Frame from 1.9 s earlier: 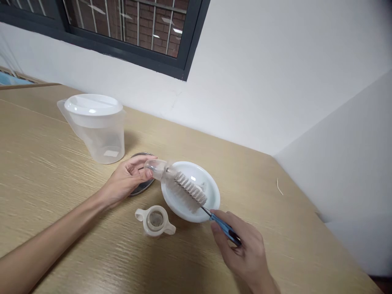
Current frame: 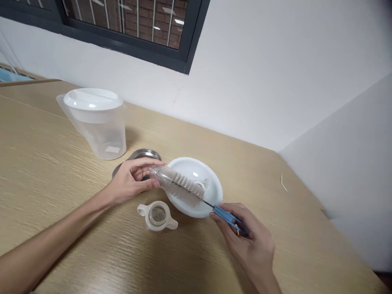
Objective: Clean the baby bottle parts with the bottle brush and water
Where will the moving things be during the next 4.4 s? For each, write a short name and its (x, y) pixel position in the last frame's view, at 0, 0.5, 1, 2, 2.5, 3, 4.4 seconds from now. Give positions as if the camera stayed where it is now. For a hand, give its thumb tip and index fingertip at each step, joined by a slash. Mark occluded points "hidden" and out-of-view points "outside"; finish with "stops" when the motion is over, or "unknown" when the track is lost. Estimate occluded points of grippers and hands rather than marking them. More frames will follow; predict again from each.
right hand: (215, 213)/(219, 208) (216, 213)/(215, 220) (212, 215)/(216, 211) (214, 214)/(218, 212) (211, 212)/(215, 209) (218, 212)/(223, 209) (217, 210)/(219, 205)

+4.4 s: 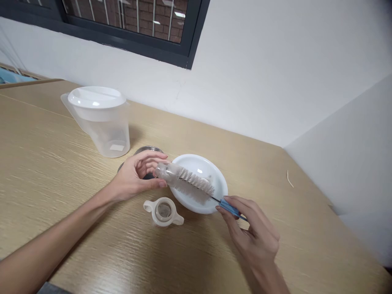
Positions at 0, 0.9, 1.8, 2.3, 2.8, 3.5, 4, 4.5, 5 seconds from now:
bottle brush with blue handle: (205, 192) (206, 198) (202, 189) (199, 180) (196, 178) (196, 180) (198, 183) (197, 180) (195, 181)
small clear baby bottle part: (165, 171) (168, 178) (165, 167) (162, 163) (159, 159) (162, 163) (162, 165) (160, 162) (156, 161)
left hand: (165, 187)/(167, 159) (169, 193)/(171, 163) (166, 178)/(165, 156) (164, 163)/(161, 155) (161, 157)/(158, 153) (166, 164)/(159, 154) (168, 166)/(159, 155) (168, 163)/(158, 156) (160, 158)/(153, 154)
right hand: (223, 206)/(225, 201) (257, 209)/(244, 214) (228, 205)/(232, 202) (250, 199)/(245, 193) (231, 202)/(238, 191) (239, 194)/(240, 188) (255, 192)/(247, 189) (263, 194)/(247, 185) (274, 193)/(246, 180)

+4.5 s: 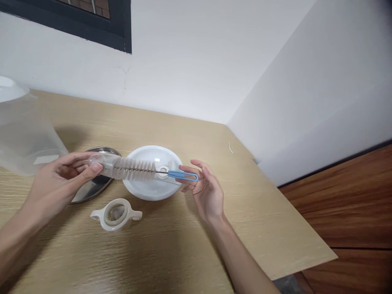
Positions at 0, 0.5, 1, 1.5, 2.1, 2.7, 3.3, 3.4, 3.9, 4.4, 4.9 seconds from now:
bottle brush with blue handle: (149, 171) (147, 173) (148, 177) (151, 178) (150, 172) (156, 179) (154, 175) (156, 178) (154, 173) (158, 178) (159, 177)
small clear baby bottle part: (102, 164) (100, 164) hidden hidden (101, 164) (108, 171) (101, 168) (102, 170) (101, 167) (106, 170) (106, 173)
left hand: (109, 163)/(102, 157) (101, 160)/(97, 157) unknown
right hand: (201, 166)/(192, 163) (208, 163)/(191, 158) (246, 187)/(186, 167) (202, 167)/(195, 180) (182, 181)/(181, 172) (184, 179)/(185, 192) (181, 183)/(185, 181) (184, 182)/(186, 189) (181, 184)/(187, 178) (182, 184)/(185, 181) (187, 181)/(189, 188)

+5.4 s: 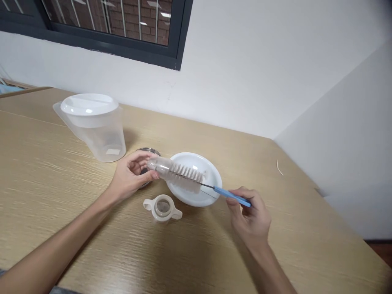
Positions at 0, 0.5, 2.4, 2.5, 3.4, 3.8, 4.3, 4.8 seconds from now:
bottle brush with blue handle: (198, 182) (197, 179) (198, 176) (197, 176) (194, 174) (193, 171) (191, 176) (189, 171)
small clear baby bottle part: (159, 167) (157, 164) (154, 160) (153, 160) (154, 161) (153, 160) (154, 160) (152, 157)
left hand: (161, 177)/(156, 158) (160, 168)/(153, 157) (157, 163)/(152, 155) (157, 166)/(151, 153) (157, 168)/(152, 152) (156, 166)/(150, 153) (158, 169)/(153, 153) (153, 160)/(148, 152)
right hand: (226, 195)/(231, 196) (224, 198)/(234, 192) (234, 200)/(248, 192) unknown

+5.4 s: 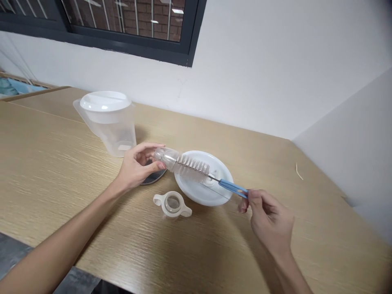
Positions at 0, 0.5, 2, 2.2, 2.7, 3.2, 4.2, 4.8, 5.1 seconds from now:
right hand: (250, 189)/(243, 203) (242, 191)/(246, 183) (242, 190)/(242, 185) (244, 189)/(240, 196) (245, 190)/(252, 178) (241, 190)/(241, 186) (246, 188)/(244, 186) (243, 190)/(248, 183) (246, 190)/(240, 199)

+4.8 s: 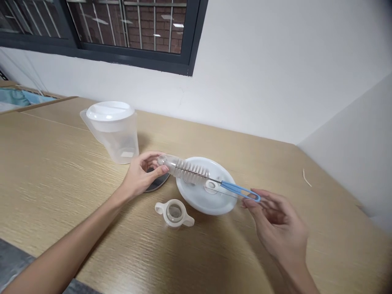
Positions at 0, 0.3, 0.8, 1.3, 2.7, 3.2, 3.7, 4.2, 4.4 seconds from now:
right hand: (247, 198)/(252, 191) (250, 198)/(245, 208) (246, 198)/(246, 191) (248, 197)/(243, 209) (253, 196)/(251, 217) (250, 198)/(257, 185) (251, 196)/(248, 202) (252, 198)/(256, 187) (252, 196)/(255, 190)

